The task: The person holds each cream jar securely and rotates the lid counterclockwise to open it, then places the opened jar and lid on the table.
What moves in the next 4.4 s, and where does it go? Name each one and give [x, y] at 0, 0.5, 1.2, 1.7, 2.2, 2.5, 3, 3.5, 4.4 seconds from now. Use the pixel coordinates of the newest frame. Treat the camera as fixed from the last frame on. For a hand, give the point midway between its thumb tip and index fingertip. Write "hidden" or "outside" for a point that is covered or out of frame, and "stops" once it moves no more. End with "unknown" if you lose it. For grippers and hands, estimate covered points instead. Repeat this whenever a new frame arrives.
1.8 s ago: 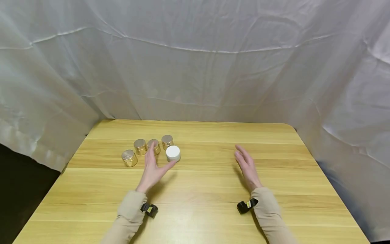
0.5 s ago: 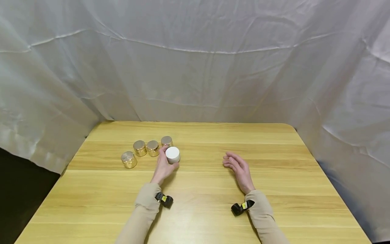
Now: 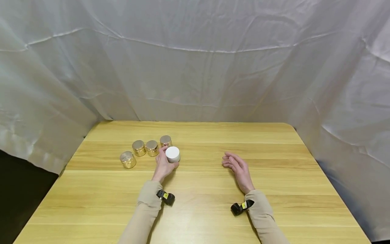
white cream jar: [173, 159] [173, 159] [175, 159] [175, 157] [177, 158] [180, 157] [194, 161] [199, 163] [199, 166]
white jar lid: [172, 152] [172, 153] [175, 153] [174, 151] [175, 152] [179, 150] [196, 154] [201, 157] [204, 161]
left hand: [175, 156] [175, 157] [178, 157] [180, 155] [181, 156] [183, 155] [194, 155] [197, 157] [199, 159]
right hand: [229, 155] [228, 155] [228, 156] [228, 156] [227, 157] [227, 157] [227, 157] [216, 155] [200, 159]

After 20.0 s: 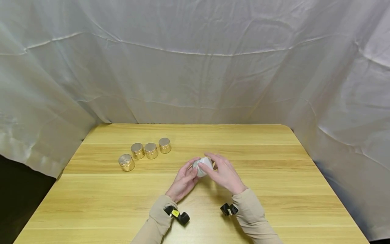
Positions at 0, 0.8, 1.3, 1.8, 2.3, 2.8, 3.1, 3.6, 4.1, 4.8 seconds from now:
white cream jar: [199, 169] [199, 169] [199, 168] [199, 165] [196, 162] [196, 162] [196, 162] [197, 162] [197, 163] [198, 166]
white jar lid: [206, 163] [207, 166] [207, 166] [207, 163] [211, 158] [226, 154] [239, 155] [246, 157] [247, 156] [248, 154]
left hand: [200, 164] [200, 164] [199, 163] [198, 161] [194, 159] [194, 158] [194, 159] [194, 159] [195, 159] [202, 166]
right hand: [203, 160] [202, 167] [204, 169] [207, 167] [212, 163] [227, 156] [239, 153] [247, 155] [248, 153] [251, 152]

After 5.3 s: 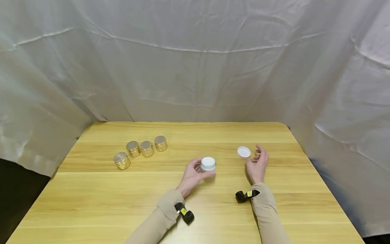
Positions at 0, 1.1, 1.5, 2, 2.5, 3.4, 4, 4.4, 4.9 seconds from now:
white cream jar: [208, 165] [228, 154] stops
left hand: [212, 165] [232, 155] unknown
right hand: [253, 152] [255, 156] [254, 155] [254, 155] [254, 155] [245, 152] stops

